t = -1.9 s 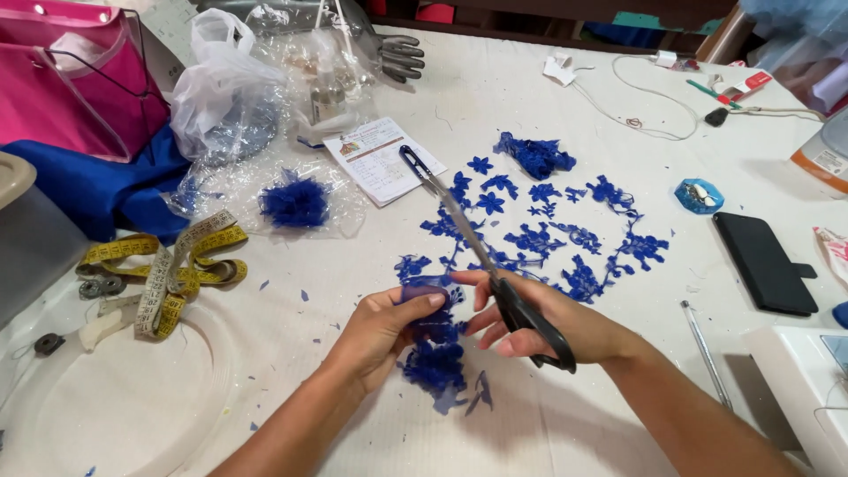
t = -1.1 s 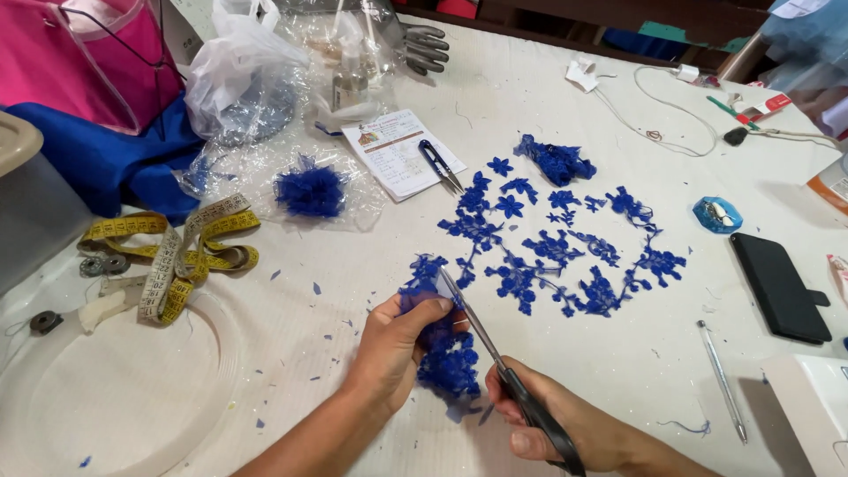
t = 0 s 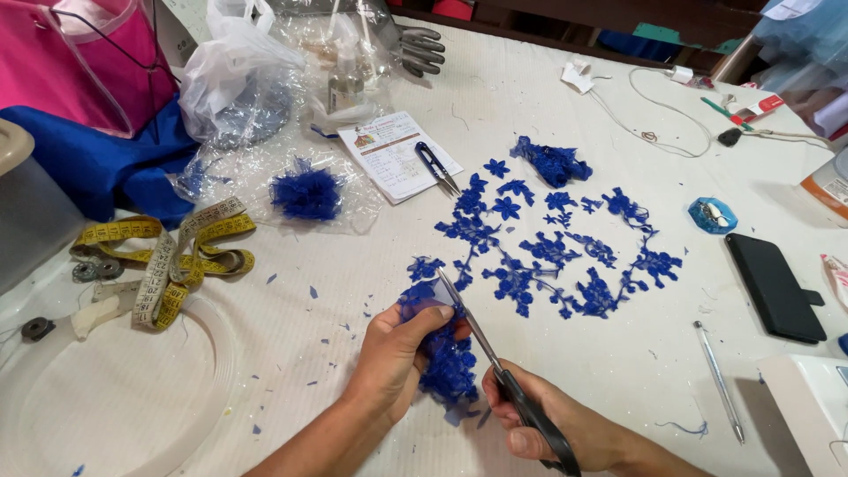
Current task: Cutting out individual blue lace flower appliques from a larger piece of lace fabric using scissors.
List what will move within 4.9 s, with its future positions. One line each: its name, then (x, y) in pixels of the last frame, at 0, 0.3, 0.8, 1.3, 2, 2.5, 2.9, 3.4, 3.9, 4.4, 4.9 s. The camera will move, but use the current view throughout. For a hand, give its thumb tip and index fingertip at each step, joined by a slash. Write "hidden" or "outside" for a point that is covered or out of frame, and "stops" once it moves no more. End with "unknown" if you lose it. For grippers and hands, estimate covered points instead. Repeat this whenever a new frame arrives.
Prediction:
left hand: (452, 307)/(448, 303) (457, 311)/(451, 306) (457, 310)/(454, 304) (455, 309)/(449, 303) (451, 309)/(443, 303) (459, 323)/(455, 312) stops
right hand: (509, 431)/(487, 407) (510, 432)/(484, 405) (507, 430)/(484, 405) (503, 428)/(486, 406) (538, 427)/(499, 407) (534, 430)/(499, 410) stops

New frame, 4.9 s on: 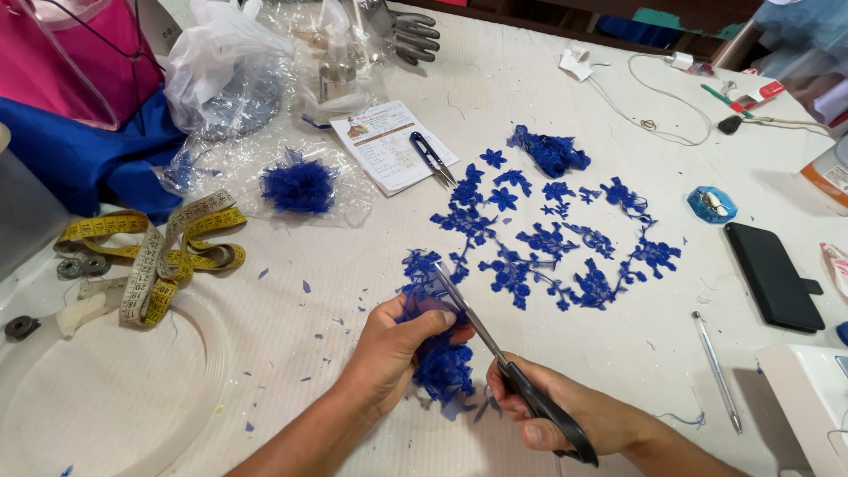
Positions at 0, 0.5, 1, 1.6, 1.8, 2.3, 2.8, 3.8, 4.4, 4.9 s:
large black-handled scissors: (507, 367) (506, 367) (505, 367) (514, 373) (518, 391) (503, 410) (502, 410) stops
left hand: (456, 315)/(453, 300) (456, 316)/(448, 305) (455, 315)/(451, 302) (439, 312)/(440, 279) (431, 346)/(435, 273) (420, 374)/(452, 316) (413, 379)/(458, 331) stops
right hand: (525, 425)/(494, 401) (516, 430)/(491, 401) (517, 428)/(491, 402) (532, 426)/(499, 407) (548, 444)/(505, 421) (533, 472)/(496, 441) (533, 467)/(493, 441) (527, 476)/(493, 446) (526, 473)/(488, 443) (526, 469)/(489, 441)

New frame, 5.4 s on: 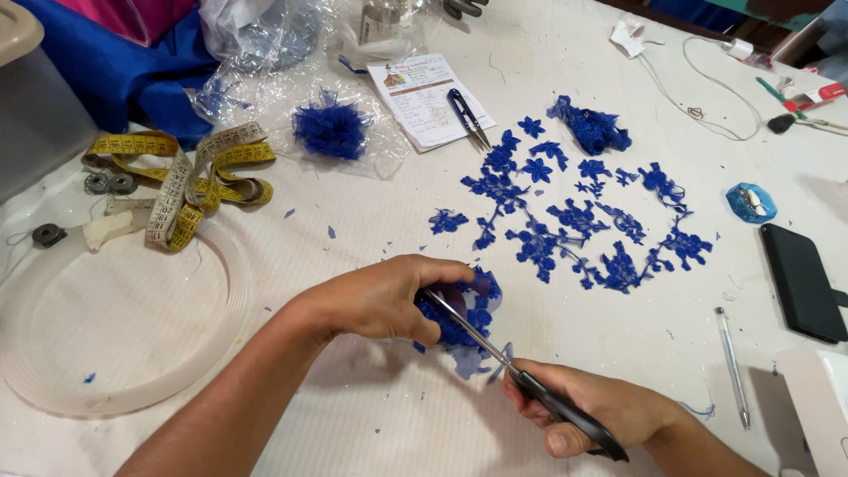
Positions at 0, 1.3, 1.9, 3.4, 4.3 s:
large black-handled scissors: (517, 374) (512, 383) (513, 381) (535, 348) (537, 344)
left hand: (434, 340)/(487, 294) (438, 351)/(486, 298) (437, 356)/(488, 306) (480, 286)/(468, 283) (493, 289)/(487, 291)
right hand: (550, 433)/(506, 407) (535, 453)/(499, 415) (540, 446)/(502, 414) (541, 406)/(519, 382) (556, 392)/(510, 377)

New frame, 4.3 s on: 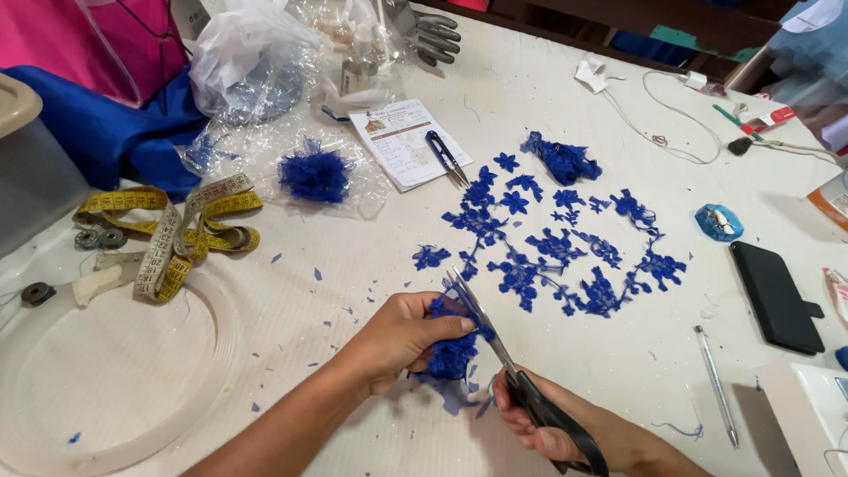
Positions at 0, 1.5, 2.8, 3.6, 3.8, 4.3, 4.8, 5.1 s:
left hand: (472, 322)/(467, 325) (470, 325)/(465, 328) (469, 321)/(463, 323) (464, 336)/(465, 338) (462, 344)/(462, 340) (450, 311)/(441, 306) (454, 325)/(437, 301) (453, 324)/(442, 301)
right hand: (533, 423)/(494, 409) (527, 430)/(493, 409) (523, 429)/(495, 406) (523, 442)/(493, 414) (525, 437)/(494, 414) (528, 436)/(500, 417) (523, 436)/(493, 417) (530, 442)/(489, 418)

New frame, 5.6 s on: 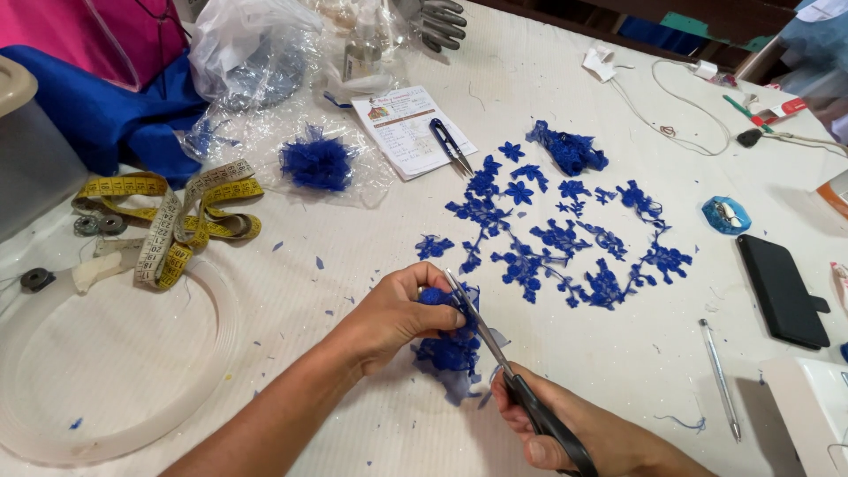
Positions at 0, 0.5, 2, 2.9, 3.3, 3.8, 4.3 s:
large black-handled scissors: (511, 376) (513, 376) (526, 393) (558, 376) (547, 371) (535, 377) (527, 375)
blue floral lace piece with sheer mesh: (450, 339) (450, 340) (437, 336) (472, 305) (456, 316) (447, 314) (451, 323)
left hand: (462, 321)/(449, 296) (461, 320)/(447, 293) (429, 260)/(402, 301) (451, 254)/(490, 329) (466, 276)/(450, 283) (463, 295)/(453, 254) (468, 313)/(469, 262)
right hand: (517, 439)/(493, 413) (526, 434)/(496, 412) (545, 419)/(512, 426) (602, 420)/(537, 414) (560, 417)/(523, 409) (545, 419)/(509, 410) (549, 439)/(508, 407)

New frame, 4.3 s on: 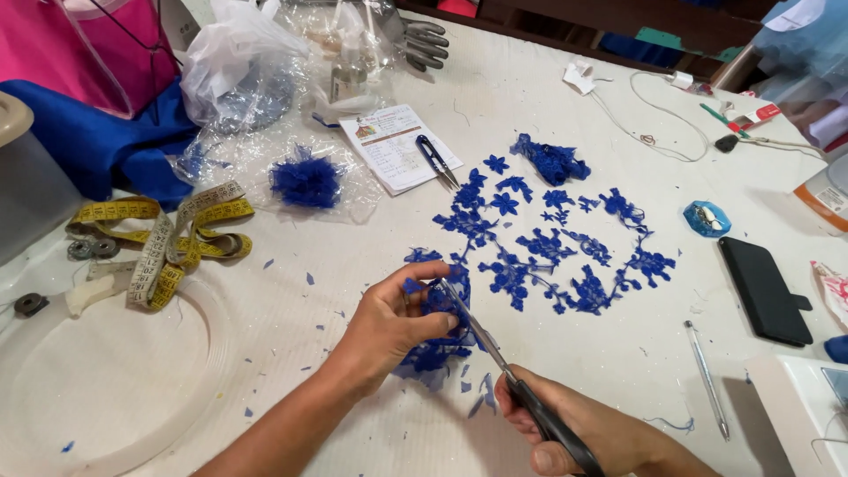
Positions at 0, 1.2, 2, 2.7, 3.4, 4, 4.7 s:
large black-handled scissors: (513, 380) (512, 383) (505, 382) (505, 381) (507, 380) (509, 382) (531, 281)
blue floral lace piece with sheer mesh: (439, 331) (443, 336) (446, 335) (446, 335) (445, 334) (443, 337) (444, 306)
left hand: (454, 321)/(455, 271) (456, 337)/(461, 281) (461, 339)/(463, 282) (461, 341)/(463, 284) (461, 342)/(464, 285) (457, 339)/(466, 284) (454, 323)/(453, 260)
right hand: (533, 440)/(497, 413) (531, 448)/(497, 417) (519, 452)/(491, 416) (519, 451)/(490, 413) (523, 445)/(494, 415) (533, 448)/(494, 417) (512, 332)/(505, 313)

